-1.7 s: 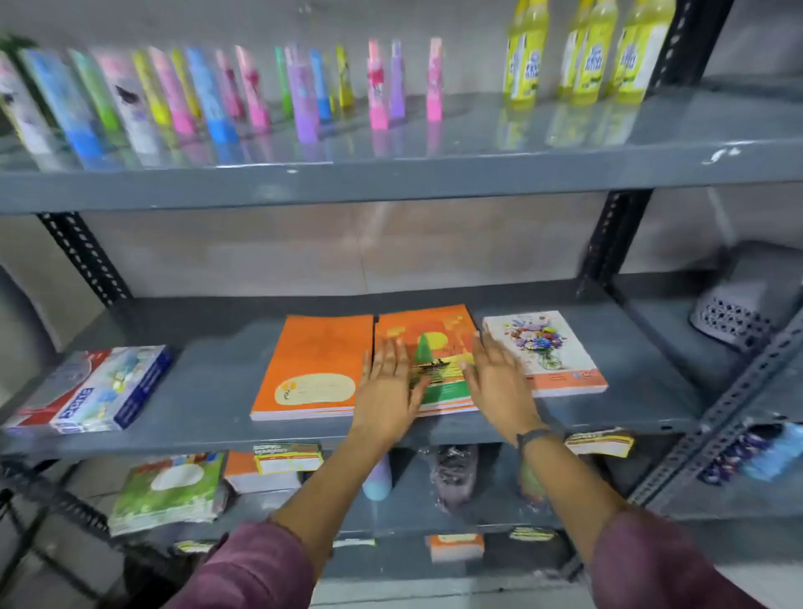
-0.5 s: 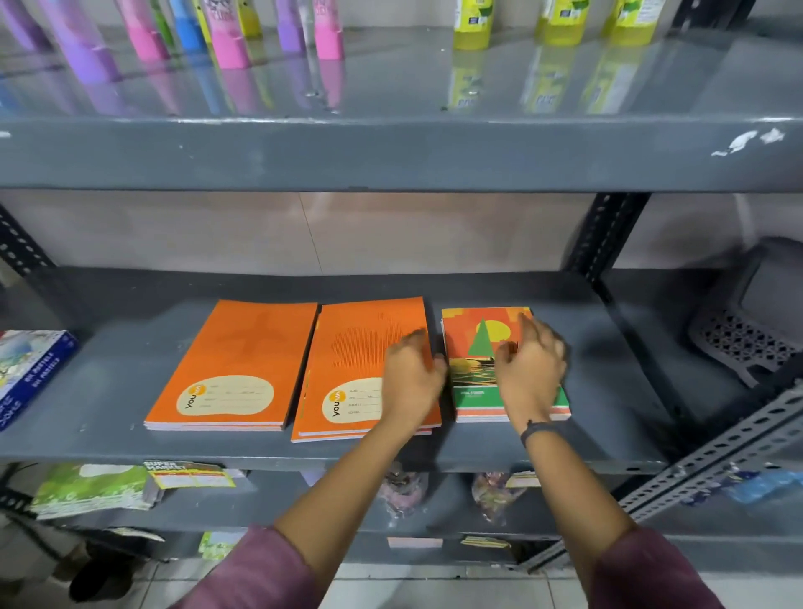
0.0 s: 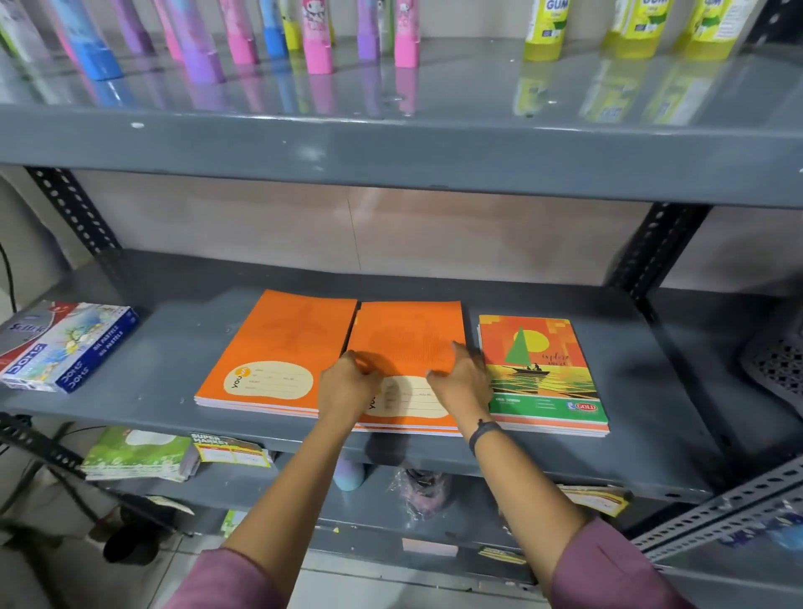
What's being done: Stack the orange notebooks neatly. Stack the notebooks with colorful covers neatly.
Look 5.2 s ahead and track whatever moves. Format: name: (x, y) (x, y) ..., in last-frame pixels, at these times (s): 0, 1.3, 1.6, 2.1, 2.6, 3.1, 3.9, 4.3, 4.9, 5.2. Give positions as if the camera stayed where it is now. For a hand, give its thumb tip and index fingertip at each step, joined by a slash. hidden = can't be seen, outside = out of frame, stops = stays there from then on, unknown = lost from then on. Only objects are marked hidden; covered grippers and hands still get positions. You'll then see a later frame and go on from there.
orange notebook: (405, 358) (277, 347) (268, 350) (268, 350) (268, 350) (268, 350) (268, 350) hidden hidden hidden
sailboat cover notebook: hidden (398, 360) (386, 360) (406, 349) (535, 367) (531, 374) stops
orange notebook: hidden (388, 413) (388, 413) (388, 413) (388, 413) (403, 360) (346, 327) (261, 351) stops
sailboat cover notebook: hidden hidden hidden hidden hidden hidden (334, 381) (334, 381) (352, 358) (357, 353)
left hand: (374, 365)/(364, 367) (237, 350)/(237, 326) (363, 364)/(365, 339) (380, 338)/(375, 337) (508, 352)/(506, 341) (383, 359)/(368, 350) (300, 326)/(303, 307) (203, 361)/(209, 357) (386, 396)/(383, 368) (376, 383)/(374, 363)
right hand: (427, 373)/(449, 344) (343, 346)/(362, 314) (406, 368)/(430, 344) (440, 339)/(457, 331) (571, 371)/(584, 363) (427, 388)/(446, 356) (394, 338)/(415, 320) (295, 357)/(316, 333) (411, 386)/(445, 369) (404, 365)/(442, 353)

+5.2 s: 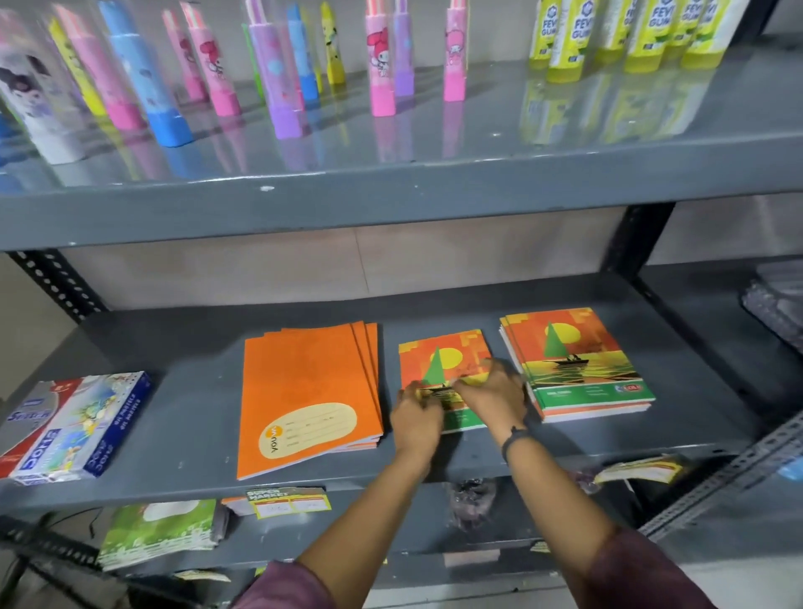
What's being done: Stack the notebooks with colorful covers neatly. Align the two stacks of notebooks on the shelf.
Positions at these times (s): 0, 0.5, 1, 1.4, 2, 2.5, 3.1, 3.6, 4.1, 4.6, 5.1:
orange notebook: (305, 397) (305, 397) (305, 397) (305, 397) (305, 397) (305, 397) (305, 397) (305, 397) (305, 397) (305, 397) (318, 382)
sailboat cover notebook: (448, 374) (579, 333) (602, 353) (597, 352) (591, 353) (589, 357) (588, 355) (584, 356) (570, 358) stops
left hand: (428, 401)/(417, 382) (513, 352)/(508, 340) (517, 356)/(500, 353) (534, 340)/(533, 350) (571, 421)/(532, 373) (567, 416)/(533, 382) (579, 421)/(545, 384) (512, 312)/(531, 331) (481, 329)/(470, 325) (234, 366)/(247, 387) (279, 341)/(285, 363)
right hand: (451, 379)/(480, 360) (576, 326)/(599, 311) (614, 325)/(614, 337) (597, 310)/(584, 322) (622, 421)/(614, 373) (624, 424)/(627, 383) (622, 421)/(612, 382) (631, 312)/(593, 338) (597, 288)/(582, 309) (389, 331)/(387, 345) (360, 336)/(353, 354)

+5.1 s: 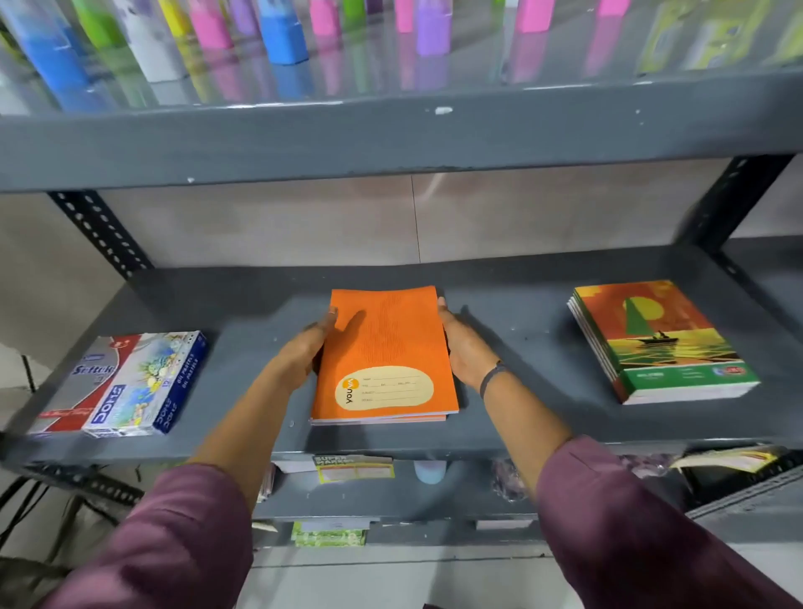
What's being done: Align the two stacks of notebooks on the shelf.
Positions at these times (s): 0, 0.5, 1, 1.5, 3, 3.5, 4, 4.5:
orange notebook: (384, 350) (383, 348) (377, 350) (378, 350) (444, 355) stops
sailboat cover notebook: (659, 335) (659, 335) (659, 335) (659, 335) (659, 335) (663, 336) (646, 335) (590, 339)
left hand: (343, 307)/(344, 329) (350, 425)/(335, 370) (341, 422)/(320, 385) (338, 396)/(327, 381) (411, 365)/(398, 339) (628, 384)/(598, 362) (612, 372)/(604, 353) (551, 380)/(549, 358)
right hand: (428, 304)/(415, 323) (421, 429)/(441, 341) (416, 429)/(438, 341) (398, 410)/(425, 351) (525, 379)/(534, 347) (716, 359)/(719, 340) (711, 354)/(704, 344) (646, 361)/(651, 343)

